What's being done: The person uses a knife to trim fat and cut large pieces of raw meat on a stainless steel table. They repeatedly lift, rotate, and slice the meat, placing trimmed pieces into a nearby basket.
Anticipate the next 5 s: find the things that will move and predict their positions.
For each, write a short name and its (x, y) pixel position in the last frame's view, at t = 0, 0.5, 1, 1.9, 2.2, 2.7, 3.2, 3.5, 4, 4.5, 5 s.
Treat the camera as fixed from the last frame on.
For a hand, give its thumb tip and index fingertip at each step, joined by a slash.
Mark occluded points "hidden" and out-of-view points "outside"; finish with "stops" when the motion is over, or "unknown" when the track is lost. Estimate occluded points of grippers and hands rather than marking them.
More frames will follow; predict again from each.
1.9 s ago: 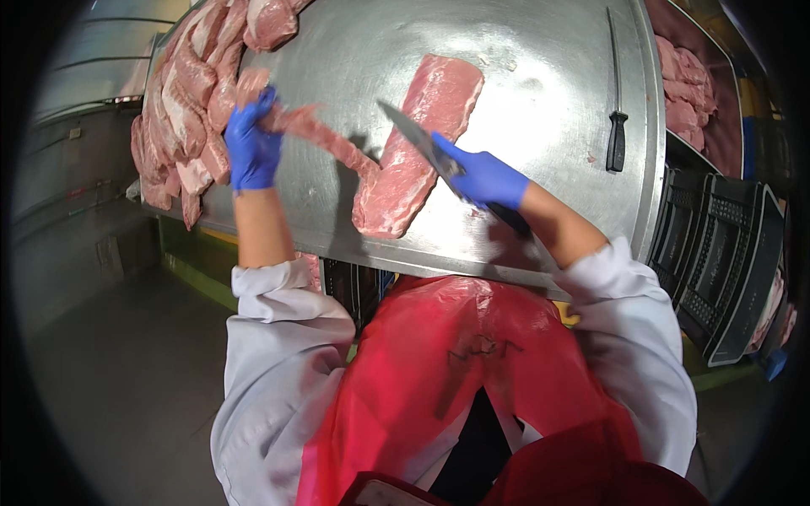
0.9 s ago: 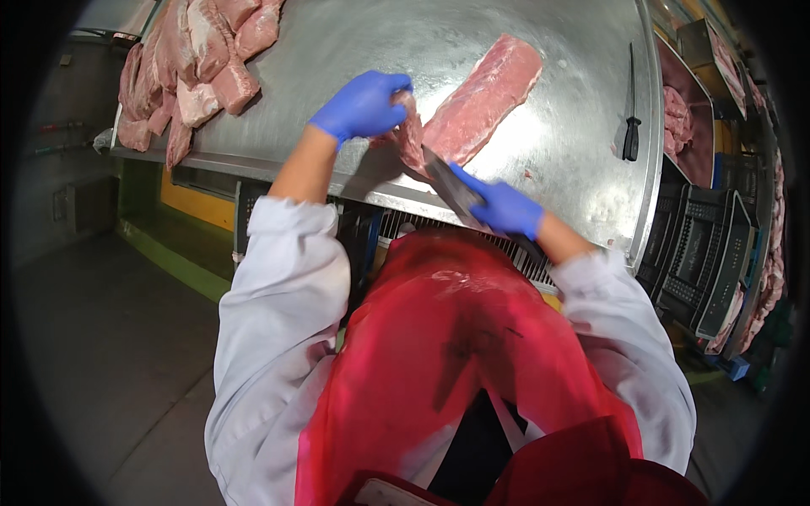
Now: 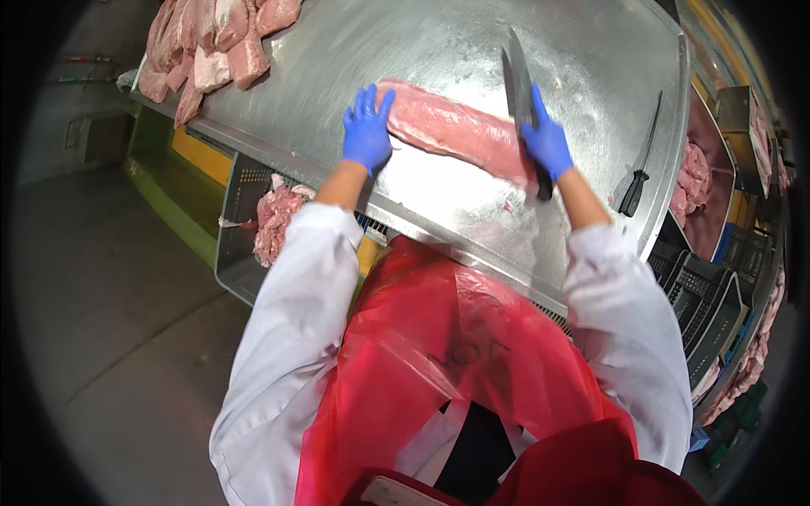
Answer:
large black-handled knife: (525, 111) (506, 59) (509, 145) (481, 124) (490, 132) (503, 138) (469, 125) (463, 160) (455, 208) (440, 262) (548, 222)
long pork loin: (453, 130) (478, 144) (463, 136) (463, 136) (463, 136) (463, 136) (463, 136) (463, 136) (463, 136) (463, 136) (451, 118)
long thin strip of meat trimming: hidden hidden hidden hidden hidden (460, 90) (472, 83) (468, 72) (390, 114) (183, 244) hidden
left hand: (382, 125)/(381, 90) (448, 189)/(442, 154) (398, 134)/(390, 109) (451, 82)/(451, 85) (453, 76)/(453, 79) (469, 80)/(468, 81) (482, 67)/(484, 66) (451, 33)/(456, 30) (251, 49)/(255, 44) (59, 288)/(57, 260) (449, 137)/(416, 95)
right hand: (523, 124)/(533, 85) (509, 70)/(507, 38) (514, 159)/(511, 119) (486, 141)/(481, 100) (494, 132)/(482, 96) (512, 148)/(486, 111) (482, 141)/(465, 107) (492, 179)/(461, 143) (484, 229)/(456, 190) (469, 271)/(433, 237) (552, 250)/(561, 203)

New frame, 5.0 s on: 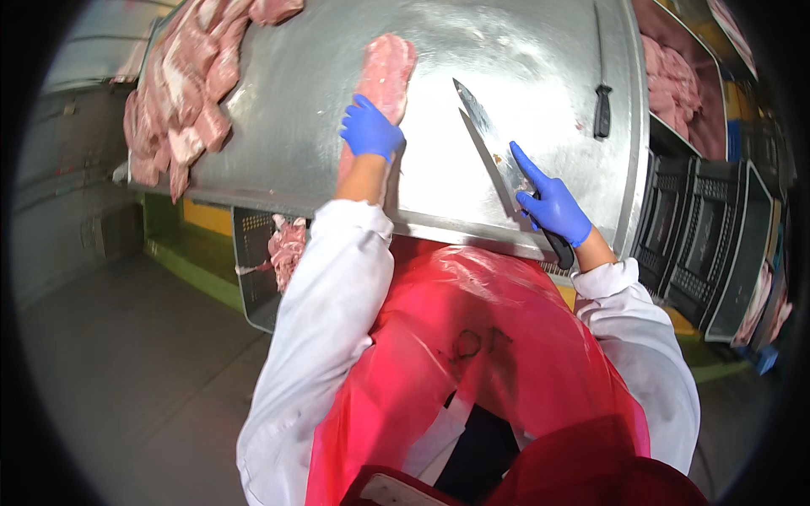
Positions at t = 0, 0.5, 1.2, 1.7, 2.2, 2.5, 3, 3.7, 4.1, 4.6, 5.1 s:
large black-handled knife: (509, 171) (575, 220) (532, 164) (519, 107) (485, 96) (462, 112) (461, 109) (545, 184) (474, 99) (446, 128) (442, 138)
long pork loin: (377, 111) (407, 126) (417, 120) (405, 109) (383, 107) (390, 112) (389, 107) (375, 113) (374, 106) (382, 117) (371, 113)
long strip of pale fat: hidden hidden hidden hidden hidden hidden hidden hidden hidden (430, 82) (406, 82)
left hand: (397, 128)/(354, 104) (406, 142)/(388, 96) (441, 88)/(438, 89) (461, 85)/(450, 79) (386, 106)/(384, 71) (384, 130)/(375, 94) (375, 128)/(381, 89) (452, 127)/(464, 108) (444, 86)/(436, 87) (435, 67)/(433, 68) (412, 44)/(412, 56)
right hand: (523, 198)/(516, 147) (572, 241)/(590, 202) (532, 173)/(545, 134) (513, 114)/(537, 84) (480, 109)/(500, 76) (454, 114)/(485, 91) (449, 113)/(475, 83) (541, 189)/(567, 155) (468, 108)/(485, 74) (449, 127)/(451, 85) (442, 141)/(436, 104)

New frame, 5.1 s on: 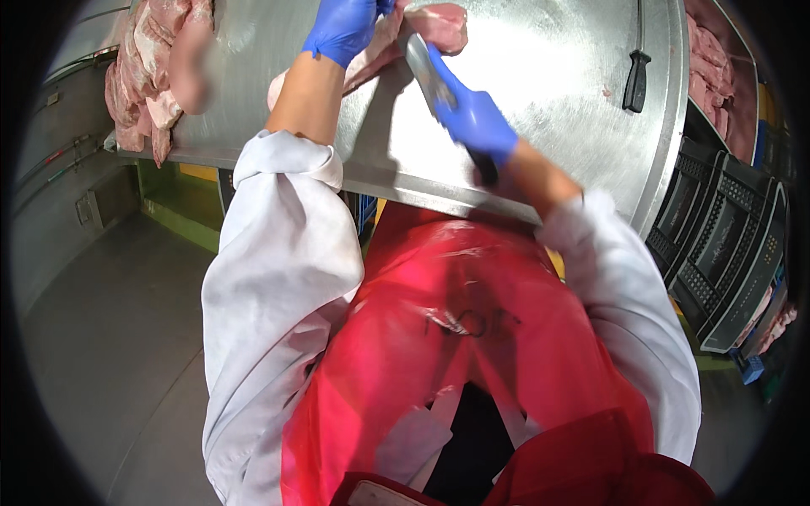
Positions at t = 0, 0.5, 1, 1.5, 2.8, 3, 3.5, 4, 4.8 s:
large black-handled knife: (438, 91) (410, 94) (376, 105) (343, 105) (475, 29) (460, 39) (477, 77) (450, 69) (530, 79)
long pork loin: (367, 56) (367, 56) (367, 56) (367, 56) (367, 56) (367, 56) (355, 61) (354, 84) (384, 71)
long strip of pale fat: (390, 25) (355, 36) (320, 49) (261, 60) (255, 238) hidden hidden hidden hidden
left hand: outside outside outside outside (226, 297)/(220, 295) (227, 193)/(215, 188) (317, 77)/(315, 53) (329, 110)/(329, 83) (420, 8)/(405, 12)
right hand: (437, 94)/(431, 50) (385, 78)/(380, 38) (385, 128)/(377, 88) (332, 102)/(327, 61) (471, 41)/outside (468, 52)/(480, 4) (469, 76)/(500, 41) (443, 77)/(469, 44) (522, 89)/(549, 47)

